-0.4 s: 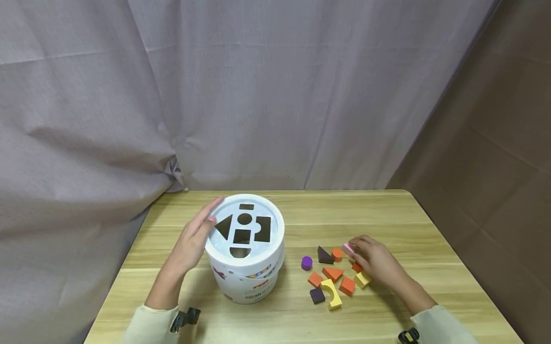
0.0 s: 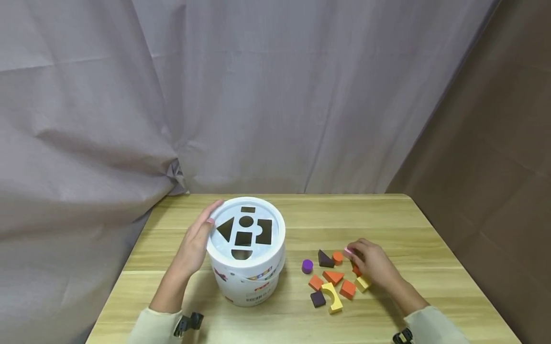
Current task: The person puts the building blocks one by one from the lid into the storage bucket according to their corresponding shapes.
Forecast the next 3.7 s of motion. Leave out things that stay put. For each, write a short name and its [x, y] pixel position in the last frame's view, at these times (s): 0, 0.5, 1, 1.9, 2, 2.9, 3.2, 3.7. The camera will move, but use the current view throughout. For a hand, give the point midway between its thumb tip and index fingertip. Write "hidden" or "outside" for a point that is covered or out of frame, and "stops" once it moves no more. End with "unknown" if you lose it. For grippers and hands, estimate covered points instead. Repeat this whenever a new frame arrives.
pink semicircle block: [349, 252] [350, 251] [352, 251] [354, 255] [355, 254] [337, 229] [324, 229] [306, 225]
left hand: [227, 208] [225, 209] [225, 209] [224, 209] [221, 211] [219, 221] stops
right hand: [356, 252] [357, 251] [360, 250] [359, 253] [358, 251] [344, 228] [334, 227] [318, 225]

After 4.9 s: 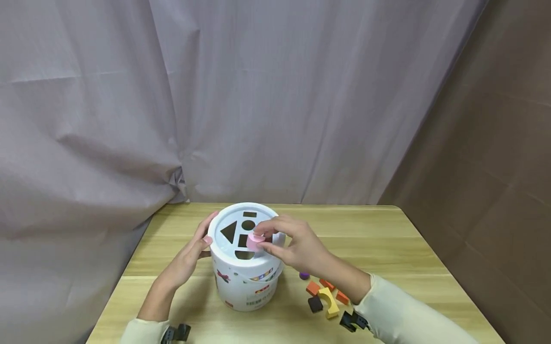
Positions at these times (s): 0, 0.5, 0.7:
pink semicircle block: [255, 242] [245, 250] [244, 251]
right hand: [267, 239] [255, 248] [254, 250]

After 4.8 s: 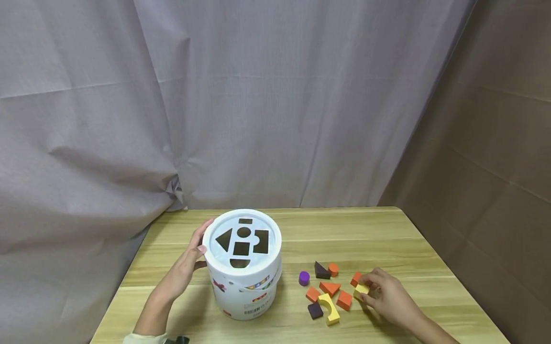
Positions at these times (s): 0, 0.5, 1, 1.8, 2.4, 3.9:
yellow cube block: [361, 292] [359, 275] [347, 261] [332, 249] [318, 242] [284, 231]
right hand: [366, 291] [365, 274] [355, 262] [341, 250] [329, 242] [295, 230]

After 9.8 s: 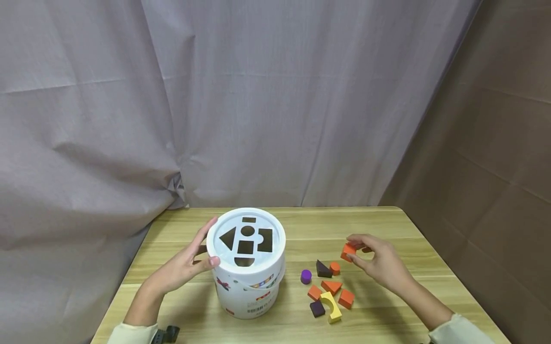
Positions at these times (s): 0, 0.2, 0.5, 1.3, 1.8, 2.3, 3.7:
orange cube block: [349, 252] [344, 251] [339, 246] [325, 239] [316, 238] [310, 237] [289, 234]
right hand: [356, 248] [352, 247] [348, 244] [335, 236] [326, 235] [321, 234] [300, 231]

